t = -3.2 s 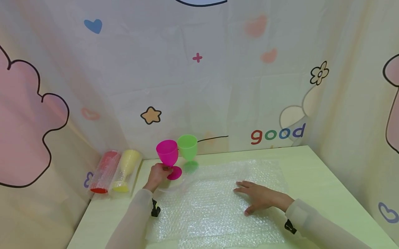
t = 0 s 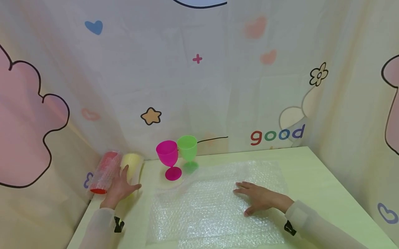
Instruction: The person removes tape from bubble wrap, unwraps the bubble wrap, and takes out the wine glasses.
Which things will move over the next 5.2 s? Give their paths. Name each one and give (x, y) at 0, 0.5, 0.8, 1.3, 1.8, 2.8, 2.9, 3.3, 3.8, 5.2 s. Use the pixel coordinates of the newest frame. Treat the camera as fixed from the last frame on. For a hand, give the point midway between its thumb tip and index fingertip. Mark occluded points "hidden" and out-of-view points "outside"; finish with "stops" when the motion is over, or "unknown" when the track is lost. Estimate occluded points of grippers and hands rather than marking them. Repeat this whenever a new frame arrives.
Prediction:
yellow plastic wine glass: (132, 168) (131, 169) (129, 168) (131, 164) (146, 159) (192, 172) (194, 173) (206, 187) (213, 193) (214, 193)
clear bubble wrap sheet: (133, 174) (131, 175) (129, 174) (131, 171) (145, 166) (190, 181) (192, 181) (206, 195) (213, 200) (217, 202)
left hand: (140, 171) (137, 171) (135, 169) (135, 166) (148, 164) (190, 176) (193, 177) (204, 185) (209, 191) (214, 194)

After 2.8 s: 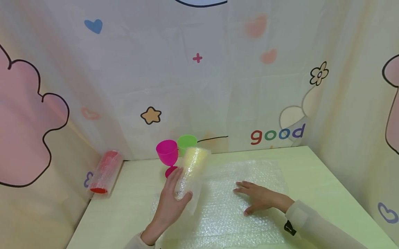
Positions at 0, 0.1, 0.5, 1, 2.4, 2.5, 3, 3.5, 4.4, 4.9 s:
yellow plastic wine glass: (192, 172) (195, 172) (207, 186) (213, 192) stops
clear bubble wrap sheet: (190, 180) (193, 181) (206, 194) (213, 200) (217, 202) (218, 202) (219, 202) (219, 203) (221, 203) (224, 204)
left hand: (190, 175) (193, 176) (204, 185) (209, 190) (214, 193) (215, 194) (218, 191) unknown

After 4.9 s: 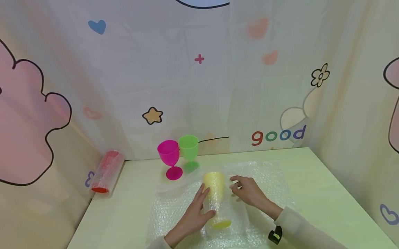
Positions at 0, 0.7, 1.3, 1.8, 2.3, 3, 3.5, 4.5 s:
left hand: (214, 194) (220, 185) (226, 189) (223, 191) (226, 188) unknown
right hand: (230, 179) (230, 173) (228, 172) (233, 173) (226, 171) (229, 171) (237, 172) (233, 166)

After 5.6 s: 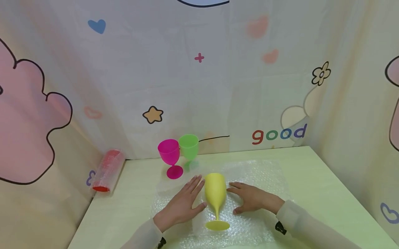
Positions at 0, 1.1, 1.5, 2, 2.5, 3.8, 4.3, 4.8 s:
clear bubble wrap sheet: (226, 207) (215, 204) (213, 203) (222, 205) stops
left hand: (207, 187) (193, 199) (190, 200) (188, 200) (191, 196) (218, 207) (222, 212) (222, 214)

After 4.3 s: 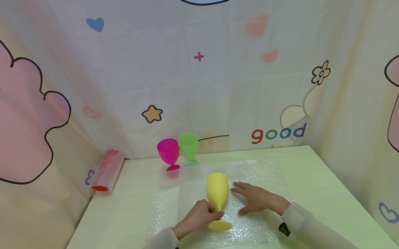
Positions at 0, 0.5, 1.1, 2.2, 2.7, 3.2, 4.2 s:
yellow plastic wine glass: (218, 196) (218, 197) (218, 192) (198, 174) (185, 168) (170, 162) (140, 157)
left hand: (221, 212) (221, 213) (222, 213) (206, 193) (194, 186) (181, 179) (155, 171)

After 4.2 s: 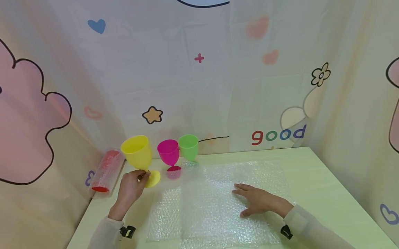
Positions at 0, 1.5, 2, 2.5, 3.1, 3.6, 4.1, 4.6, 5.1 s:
yellow plastic wine glass: (140, 158) (146, 164) stops
left hand: (155, 172) (157, 173) (161, 173) (154, 175) (127, 167) (117, 169) (117, 173) stops

